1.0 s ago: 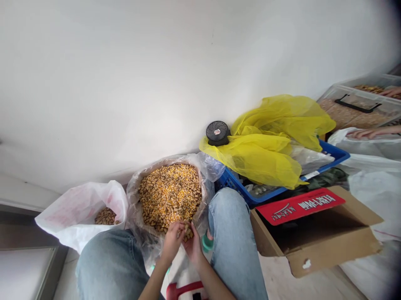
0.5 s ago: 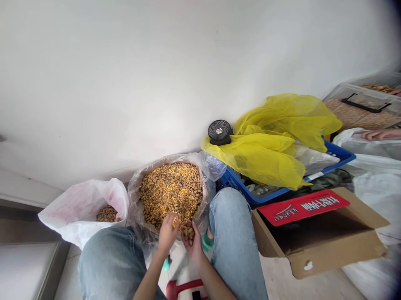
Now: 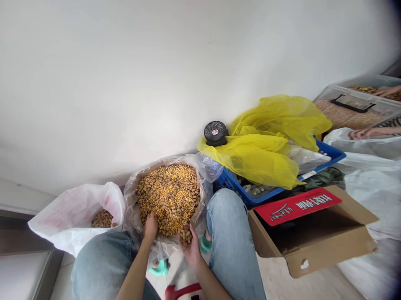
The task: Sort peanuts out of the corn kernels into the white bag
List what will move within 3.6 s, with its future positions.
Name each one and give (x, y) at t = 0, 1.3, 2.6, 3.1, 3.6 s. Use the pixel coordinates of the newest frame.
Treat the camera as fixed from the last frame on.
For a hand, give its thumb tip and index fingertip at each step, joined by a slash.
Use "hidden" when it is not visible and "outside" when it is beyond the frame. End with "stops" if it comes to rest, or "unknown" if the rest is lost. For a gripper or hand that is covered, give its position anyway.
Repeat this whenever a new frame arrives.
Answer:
left hand: (153, 219)/(156, 215) (179, 229)/(180, 221) (160, 225)/(158, 218) (161, 222)/(161, 217) (161, 221)/(161, 217)

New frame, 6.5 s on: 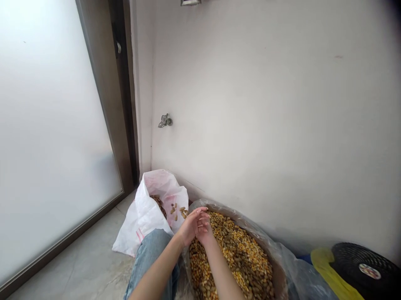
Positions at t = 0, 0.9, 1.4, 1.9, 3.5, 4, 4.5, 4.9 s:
left hand: (200, 210)/(205, 209) (210, 281)/(217, 258) (210, 287)/(223, 277) unknown
right hand: (199, 214)/(198, 215) outside outside outside outside outside outside outside

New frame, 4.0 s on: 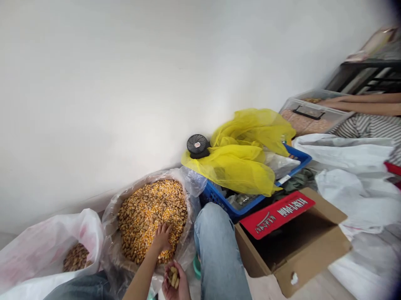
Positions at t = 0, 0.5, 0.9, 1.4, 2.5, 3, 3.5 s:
handful of peanuts: (174, 277) (170, 281) (170, 281) (171, 280) hidden (126, 232) (55, 268)
left hand: (170, 248)/(171, 225) (164, 241)/(169, 233) (161, 238)/(160, 233) (156, 244)/(156, 239) (90, 240)/(94, 235) unknown

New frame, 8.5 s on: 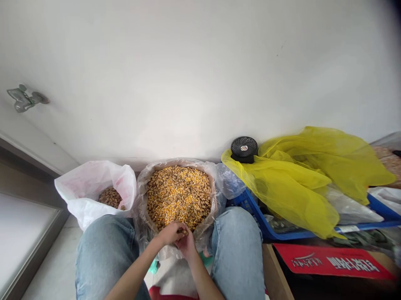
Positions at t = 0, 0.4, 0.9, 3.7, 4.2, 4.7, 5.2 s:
left hand: (182, 236)/(186, 234) (185, 236)/(189, 234) (190, 234)/(195, 233) (171, 212)/(174, 210) (174, 219)/(176, 218) (176, 220)/(181, 218) (169, 221)/(172, 218)

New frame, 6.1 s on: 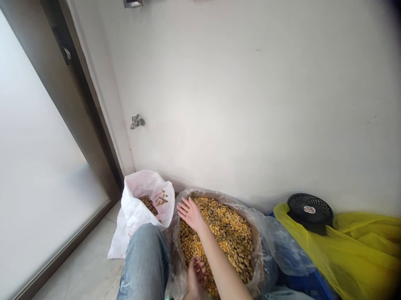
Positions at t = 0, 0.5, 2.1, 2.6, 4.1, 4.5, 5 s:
left hand: (194, 258)/(199, 259) (202, 257)/(200, 257) (211, 249)/(211, 251) (216, 264)/(218, 262) (222, 256)/(225, 258) (226, 259)/(227, 260) (227, 259)/(227, 259)
right hand: (190, 198)/(183, 199) (227, 272)/(226, 269) (213, 272)/(208, 270) (231, 267)/(226, 264) (222, 266)/(220, 270) stops

